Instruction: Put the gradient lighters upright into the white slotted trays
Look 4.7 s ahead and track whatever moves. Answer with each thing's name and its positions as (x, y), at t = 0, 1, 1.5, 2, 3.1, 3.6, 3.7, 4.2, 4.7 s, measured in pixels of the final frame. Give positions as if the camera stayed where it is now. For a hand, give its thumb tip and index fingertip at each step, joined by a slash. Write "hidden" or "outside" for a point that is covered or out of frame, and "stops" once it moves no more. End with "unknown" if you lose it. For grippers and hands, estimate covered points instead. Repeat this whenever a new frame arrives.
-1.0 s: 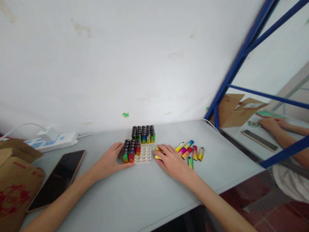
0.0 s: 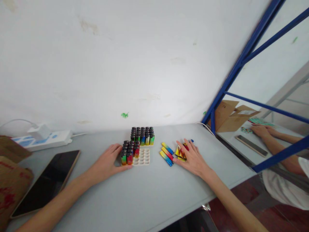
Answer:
silver-gold gradient lighter: (194, 155) (187, 151) (171, 130) (155, 147) (146, 157) (139, 156) (138, 157) stops
blue-yellow gradient lighter: (192, 141) (192, 141) (192, 141) (192, 141) (192, 141) (192, 141) (192, 141) (192, 141) (183, 137)
silver-gold gradient lighter: (177, 151) (171, 151) stops
magenta-gold gradient lighter: (181, 152) (174, 151) stops
right hand: (174, 159)/(177, 142) (183, 146)/(183, 146) (165, 127)/(168, 136) (149, 145)/(156, 153) (143, 151)/(149, 157) (136, 158)/(138, 157) (136, 158)/(138, 158) (160, 141)/(161, 145) (180, 139)/(181, 138)

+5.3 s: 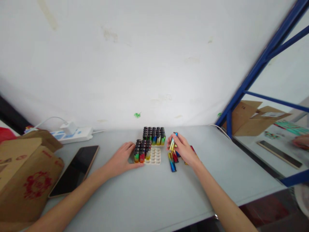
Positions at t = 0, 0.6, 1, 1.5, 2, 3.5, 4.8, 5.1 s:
blue-yellow gradient lighter: (173, 142) (169, 146) (161, 148) (153, 154) (145, 159) stops
red-gold gradient lighter: (193, 150) (193, 150) (193, 150) (193, 150) (193, 150) (195, 135) (157, 147) (156, 150)
right hand: (171, 134)/(170, 140) (162, 143)/(167, 152) (158, 148)/(158, 151) (149, 156)/(155, 161) (151, 159)/(159, 161) (190, 135)/(190, 136) (157, 144)/(160, 152) (152, 152)/(156, 154)

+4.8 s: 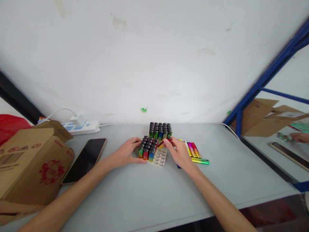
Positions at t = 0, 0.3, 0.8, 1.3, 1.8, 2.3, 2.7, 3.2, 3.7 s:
silver-gold gradient lighter: (188, 149) (188, 149) (188, 149) (190, 152) (188, 149) (187, 139) (178, 141) (176, 141) (164, 147)
right hand: (164, 140)/(166, 148) (158, 147)/(161, 149) (187, 137)/(186, 135) (183, 145)/(184, 144) (188, 158)/(186, 144) (182, 135)/(181, 131) (171, 138)/(180, 150) (170, 140)/(174, 147) (164, 145)/(168, 152)

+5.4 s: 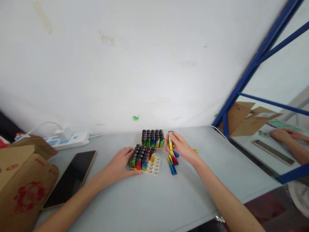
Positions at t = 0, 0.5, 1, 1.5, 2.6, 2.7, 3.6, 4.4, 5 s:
green-yellow gradient lighter: (170, 141) (170, 148) (163, 156) (156, 158) (152, 157) stops
magenta-gold gradient lighter: (186, 156) (186, 156) (186, 156) (186, 156) (186, 156) (186, 153) (171, 150) (179, 150) (181, 148)
blue-yellow gradient lighter: (171, 165) (171, 165) (171, 165) (171, 165) (171, 165) (171, 165) (171, 165) (171, 160) (172, 155)
right hand: (168, 133)/(166, 140) (163, 145)/(168, 154) (159, 153)/(162, 159) (152, 160)/(153, 161) (186, 154)/(183, 146) (187, 154)/(184, 150) (169, 151)/(168, 148) (170, 156)/(171, 153) (171, 153)/(173, 144)

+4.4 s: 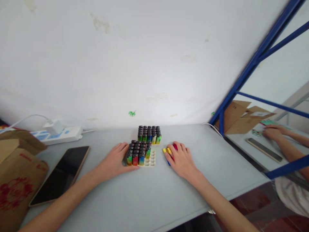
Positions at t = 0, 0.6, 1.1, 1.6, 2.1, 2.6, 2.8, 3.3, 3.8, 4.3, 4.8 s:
blue-yellow gradient lighter: hidden hidden (177, 150) (177, 150) (191, 132) (167, 143) (165, 145) (162, 148) (162, 150) (160, 149) (151, 156)
right hand: (166, 153)/(167, 149) (167, 149)/(170, 141) (180, 157)/(178, 143) (179, 163)/(172, 142) (198, 133)/(178, 127) (168, 130)/(165, 150) (166, 132)/(165, 153) (159, 138)/(163, 154) (157, 140)/(161, 156) (154, 148)/(153, 149) (149, 158)/(149, 157)

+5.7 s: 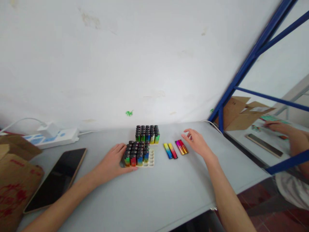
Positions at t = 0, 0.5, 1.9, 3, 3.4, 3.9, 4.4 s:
magenta-gold gradient lighter: (180, 148) (178, 147) (179, 148) (170, 142) (165, 148) (163, 145) (149, 158)
red-gold gradient lighter: (183, 147) (181, 147) (178, 151) stops
right hand: (183, 135)/(183, 133) (175, 140)/(175, 141) (178, 163)/(170, 141) (164, 138)/(166, 140) (162, 137)/(167, 151) (161, 136)/(158, 146) (149, 155)/(150, 156)

